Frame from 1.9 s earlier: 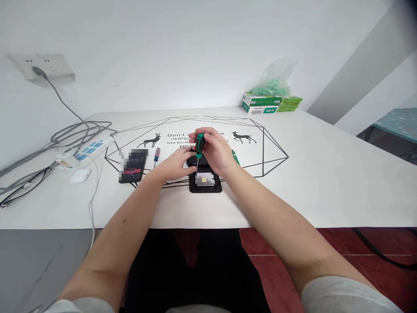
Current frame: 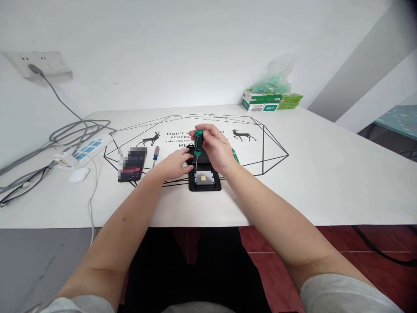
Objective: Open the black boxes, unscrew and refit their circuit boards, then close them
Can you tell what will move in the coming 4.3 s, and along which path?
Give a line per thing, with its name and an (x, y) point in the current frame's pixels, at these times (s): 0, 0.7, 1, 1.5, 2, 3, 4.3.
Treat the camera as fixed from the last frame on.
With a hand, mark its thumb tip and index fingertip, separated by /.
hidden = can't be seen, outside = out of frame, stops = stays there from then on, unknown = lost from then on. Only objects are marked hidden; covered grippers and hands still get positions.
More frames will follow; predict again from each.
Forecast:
green and black screwdriver: (198, 146) (199, 148) (200, 146) (206, 141) (209, 139) (200, 149) (200, 158)
left hand: (192, 166)/(195, 160) (192, 166)/(194, 159) (192, 165)/(194, 158) (189, 163)/(193, 164) (183, 157)/(185, 160) (197, 178)/(200, 158) (195, 183)/(200, 162)
right hand: (201, 129)/(197, 128) (193, 137)/(198, 131) (203, 127)/(196, 127) (201, 130)/(207, 120) (206, 126)/(213, 119) (192, 140)/(194, 128) (195, 144)/(196, 144)

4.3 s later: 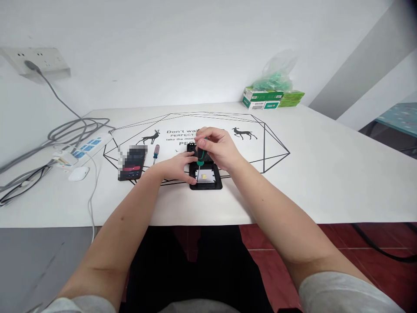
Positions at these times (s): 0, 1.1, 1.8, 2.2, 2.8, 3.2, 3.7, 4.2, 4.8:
right hand: (196, 143)/(197, 142) (204, 140)/(198, 144) (205, 135)/(196, 142) (204, 131)/(196, 142) (201, 139)/(197, 141) (201, 130)/(194, 137) stops

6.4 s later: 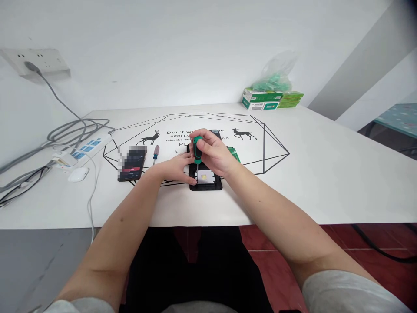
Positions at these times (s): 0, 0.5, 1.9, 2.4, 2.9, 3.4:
green and black screwdriver: (197, 154) (196, 153) (197, 152) (209, 140) (214, 138) (214, 145)
left hand: (196, 184)/(201, 163) (196, 184)/(203, 162) (197, 182)/(199, 182) (191, 163)/(192, 165) (178, 154)/(180, 155) (199, 164)/(199, 158)
right hand: (198, 138)/(192, 137) (198, 135)/(189, 135) (195, 140)/(190, 133) (211, 122)/(214, 117) (220, 120)/(220, 118) (215, 122)/(214, 123)

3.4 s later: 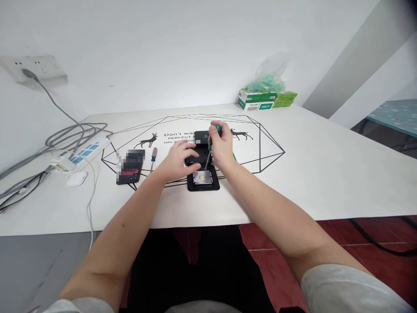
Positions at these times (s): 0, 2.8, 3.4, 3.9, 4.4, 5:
left hand: (197, 165)/(196, 159) (206, 184)/(207, 181) stops
right hand: (211, 123)/(210, 125) (208, 131)/(203, 131) (208, 131)/(204, 132) (207, 132)/(204, 132) (203, 136)/(200, 137) (209, 131)/(204, 134)

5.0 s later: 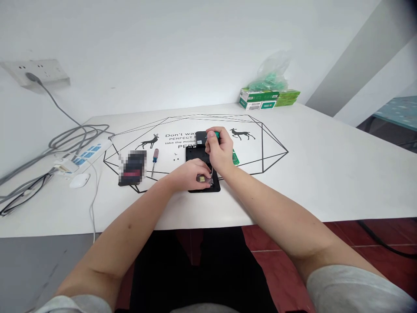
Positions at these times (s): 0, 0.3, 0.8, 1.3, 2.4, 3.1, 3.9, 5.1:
left hand: (208, 185)/(209, 183) (208, 185)/(209, 183) (208, 185)/(210, 182) (208, 185)/(210, 182) (211, 176)/(211, 180) (211, 177)/(212, 180) (212, 179)/(213, 161) (213, 179)/(214, 162)
right hand: (211, 132)/(205, 134) (210, 131)/(207, 134) (209, 134)/(205, 134) (207, 135)/(204, 136) (207, 136)/(204, 136) (206, 141)/(200, 144) (211, 137)/(202, 144) (211, 129)/(207, 144)

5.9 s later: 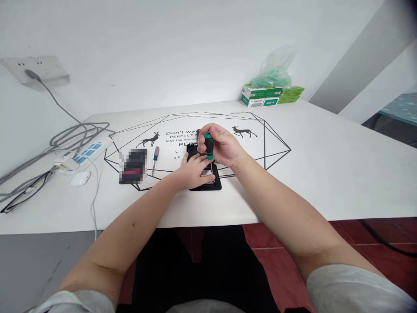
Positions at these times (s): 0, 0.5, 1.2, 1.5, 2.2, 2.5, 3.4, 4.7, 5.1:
green and black screwdriver: (210, 151) (209, 150) (209, 150) (209, 150) (211, 150) (210, 150) (209, 149) (210, 146) (212, 142)
left hand: (214, 176)/(214, 162) (214, 176)/(214, 162) (214, 176)/(213, 162) (214, 176)/(213, 162) (214, 176)/(213, 163) (214, 176)/(213, 162) (215, 175)/(213, 161) (213, 176)/(214, 162) (212, 175)/(211, 175)
right hand: (210, 126)/(203, 133) (207, 126)/(197, 129) (208, 126)/(201, 134) (209, 122)/(200, 132) (212, 126)/(204, 135) (215, 115)/(203, 133) (200, 136)/(201, 132) (203, 129)/(203, 127) (209, 122)/(208, 121)

